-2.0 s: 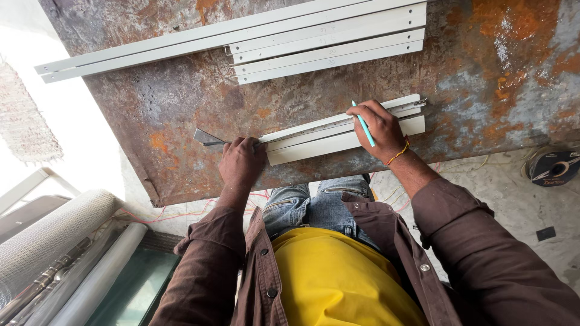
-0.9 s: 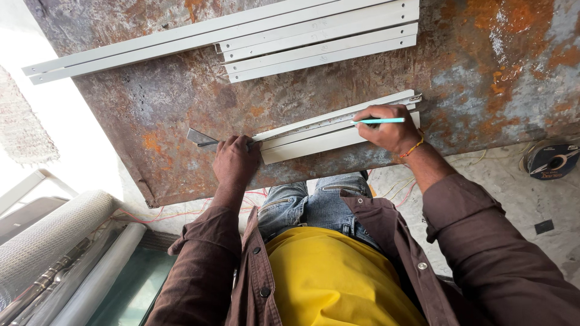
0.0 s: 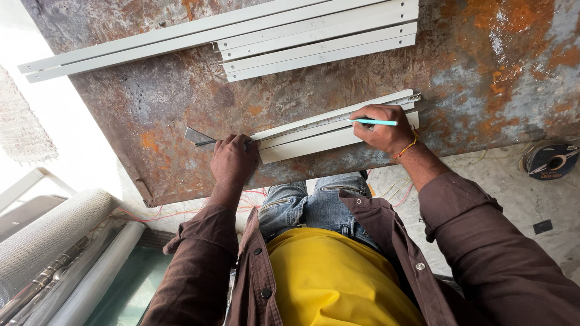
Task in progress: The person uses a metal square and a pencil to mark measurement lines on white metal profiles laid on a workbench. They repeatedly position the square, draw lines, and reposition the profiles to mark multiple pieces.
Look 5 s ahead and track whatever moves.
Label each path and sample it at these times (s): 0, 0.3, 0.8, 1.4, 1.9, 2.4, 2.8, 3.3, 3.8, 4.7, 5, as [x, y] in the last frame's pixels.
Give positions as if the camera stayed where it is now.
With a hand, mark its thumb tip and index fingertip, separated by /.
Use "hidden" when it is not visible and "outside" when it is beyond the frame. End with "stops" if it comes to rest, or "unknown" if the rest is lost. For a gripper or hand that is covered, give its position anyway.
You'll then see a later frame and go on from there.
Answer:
turquoise pencil: [373, 121] [373, 121] [345, 129] [336, 132] [336, 133] [349, 128] [384, 164] [377, 174] [339, 135] [355, 139] [358, 139]
silver and blue tape measure: [241, 142] [242, 143] [241, 143] [241, 143] [242, 143] [243, 144] [234, 147] [240, 151] [167, 176] [159, 189] [159, 189]
short white metal profile: [333, 118] [333, 118] [333, 118] [333, 118] [333, 118] [333, 118] [320, 125] [310, 127] [313, 127] [317, 136] [317, 135]
short white metal profile: [340, 139] [340, 139] [340, 139] [340, 139] [340, 139] [340, 139] [340, 139] [340, 139] [310, 165] [304, 166] [303, 166]
left hand: [256, 144]/[250, 143] [256, 144]/[249, 142] [256, 145]/[249, 142] [258, 145]/[250, 143] [258, 146]/[250, 144] [256, 145]/[249, 143] [246, 148]/[238, 146] [259, 162]/[239, 143] [199, 173]/[173, 162] [265, 165]/[248, 157] [263, 164]/[248, 157]
right hand: [356, 124]/[355, 118] [355, 124]/[355, 118] [330, 131]/[331, 126] [322, 133]/[320, 128] [323, 134]/[322, 129] [332, 132]/[329, 129] [367, 167]/[362, 161] [360, 168]/[353, 162] [344, 158]/[333, 135] [353, 158]/[344, 133] [356, 158]/[345, 134]

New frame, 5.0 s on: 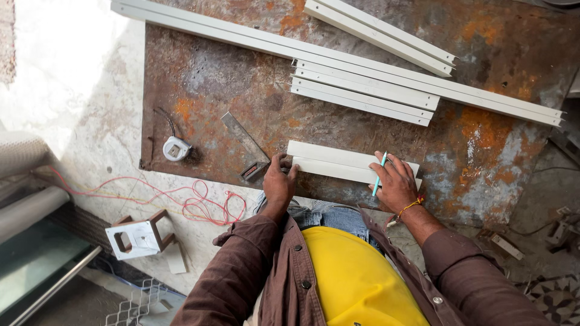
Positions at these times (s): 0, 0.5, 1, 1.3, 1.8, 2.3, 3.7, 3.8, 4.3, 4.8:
metal try square: [247, 142] [247, 142] [247, 142] [247, 142] [247, 142] [247, 142] [337, 152] stops
short white metal profile: [353, 158] [355, 160] [357, 160] [360, 160] [361, 160] [361, 160] [367, 158] stops
short white metal profile: [356, 174] [354, 175] [356, 174] [359, 174] [360, 174] [361, 174] [377, 170] stops
left hand: [296, 166]/[284, 155] [292, 166]/[285, 156] [293, 167]/[288, 157] [296, 168]/[290, 157] [297, 167]/[291, 157] [295, 168]/[290, 156] [325, 187]/[346, 162] stops
right hand: [372, 188]/[372, 166] [375, 190]/[373, 168] [375, 190]/[375, 168] [373, 189]/[374, 168] [372, 189]/[374, 167] [373, 188]/[375, 166] [381, 176]/[378, 166] stops

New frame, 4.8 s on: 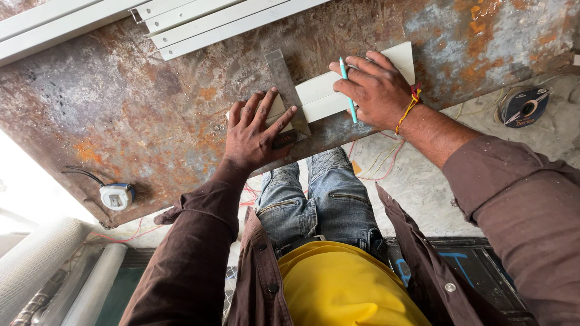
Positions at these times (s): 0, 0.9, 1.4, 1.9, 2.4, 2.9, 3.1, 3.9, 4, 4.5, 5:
turquoise pencil: [348, 90] [325, 99] [333, 126] [334, 143] [335, 148] [373, 60] [364, 65] [359, 70] [360, 69] [362, 70] [341, 107]
metal try square: [288, 92] [290, 88] [289, 89] [289, 90] [288, 89] [285, 91] [290, 91] [310, 85] stops
short white metal profile: [319, 87] [324, 81] [324, 81] [324, 81] [324, 81] [319, 84] [315, 89] [306, 95] stops
short white metal profile: [324, 107] [326, 102] [326, 102] [326, 102] [326, 102] [324, 104] [321, 107] [312, 111] stops
left hand: [290, 148]/[295, 108] [292, 144]/[298, 105] [293, 145]/[298, 105] [292, 147]/[297, 105] [292, 144]/[296, 104] [290, 146]/[292, 108] [297, 145]/[299, 105] [316, 139]/[319, 98] stops
right hand: [354, 95]/[338, 88] [320, 101]/[323, 90] [332, 130]/[329, 122] [331, 146]/[328, 136] [334, 153]/[329, 140] [364, 107]/[356, 64] [361, 106]/[352, 64] [356, 115]/[345, 75] [356, 115]/[346, 77] [356, 119]/[349, 77] [342, 119]/[340, 99]

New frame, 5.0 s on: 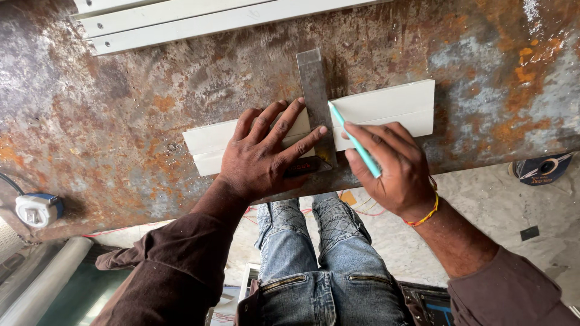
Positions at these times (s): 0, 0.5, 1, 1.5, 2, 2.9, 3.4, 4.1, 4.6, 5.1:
turquoise pencil: [354, 139] [357, 136] [359, 134] [377, 96] [378, 91] [383, 99] [330, 180] [352, 198] [366, 210] [370, 77]
metal try square: [316, 108] [316, 106] [316, 107] [318, 106] [291, 112] [293, 114] [293, 115] [295, 118] [296, 119] [292, 116]
short white metal profile: [310, 142] [310, 142] [310, 142] [310, 142] [321, 142] [322, 145] stops
left hand: [315, 175]/[325, 128] [316, 174]/[327, 126] [315, 176]/[327, 128] [318, 175]/[327, 127] [294, 181]/[302, 132] [295, 181]/[303, 134] [295, 183]/[303, 135] [295, 182]/[303, 136] [295, 179]/[303, 136] [298, 184]/[300, 137]
right hand: [353, 156]/[354, 129] [355, 147]/[355, 126] [362, 148]/[360, 128] [369, 162]/[368, 102] [371, 154]/[362, 95] [365, 147]/[365, 98] [322, 194]/[322, 169] [341, 205]/[340, 185] [357, 212]/[353, 196] [358, 135]/[362, 95]

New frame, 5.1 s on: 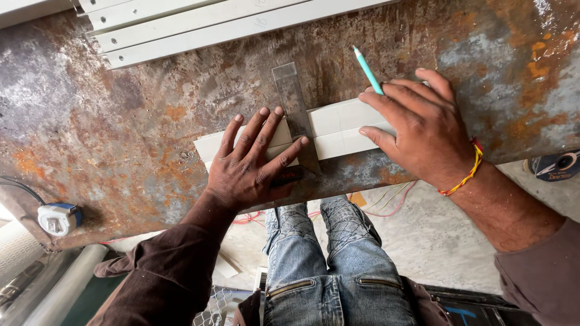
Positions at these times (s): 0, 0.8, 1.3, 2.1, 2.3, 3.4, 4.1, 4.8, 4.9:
turquoise pencil: [371, 77] [362, 78] [361, 84] [354, 147] [344, 148] [357, 94] [375, 102] [362, 101] [361, 101]
metal try square: [296, 118] [294, 107] [289, 83] [290, 85] [292, 85] [244, 97] [150, 178] [155, 174] [155, 174]
short white metal profile: [320, 120] [325, 119] [328, 122] [326, 122] [330, 121] [329, 125] [327, 127] [333, 130] [333, 130]
left hand: [305, 184]/[305, 137] [299, 178]/[300, 133] [286, 155]/[307, 127] [288, 157]/[307, 128] [289, 157]/[308, 128] [264, 171]/[245, 150] [218, 180]/[183, 170] stops
right hand: [362, 134]/[364, 94] [368, 124]/[363, 105] [368, 124]/[360, 108] [347, 162]/[347, 136] [338, 164]/[338, 134] [372, 145]/[348, 110] [381, 147]/[364, 108] [374, 152]/[358, 116] [374, 150]/[358, 116]

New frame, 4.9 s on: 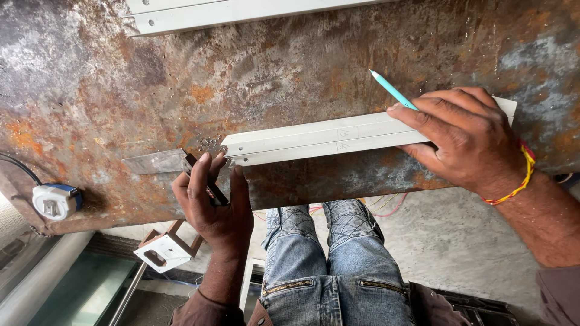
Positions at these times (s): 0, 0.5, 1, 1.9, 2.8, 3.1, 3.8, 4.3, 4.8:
turquoise pencil: [399, 96] [392, 94] [389, 95] [396, 93] [381, 164] [381, 216] [459, 99] [440, 101] [439, 102]
metal try square: [170, 162] [310, 117] [317, 101] [316, 99] [316, 101] [316, 100] [316, 99] [375, 91] [382, 90]
left hand: [237, 171]/[207, 158] [298, 200]/[319, 180] [305, 174]/[326, 150] [304, 178]/[321, 149] [305, 179]/[320, 149] [305, 179]/[320, 148] [304, 179]/[323, 149] [357, 169]/[378, 139] [361, 166]/[383, 138]
right hand: [406, 150]/[396, 112] [404, 140]/[389, 112] [400, 142]/[387, 111] [405, 142]/[390, 111] [376, 181]/[379, 153] [368, 222]/[367, 199] [429, 147]/[434, 111] [427, 147]/[420, 113] [425, 148]/[419, 113]

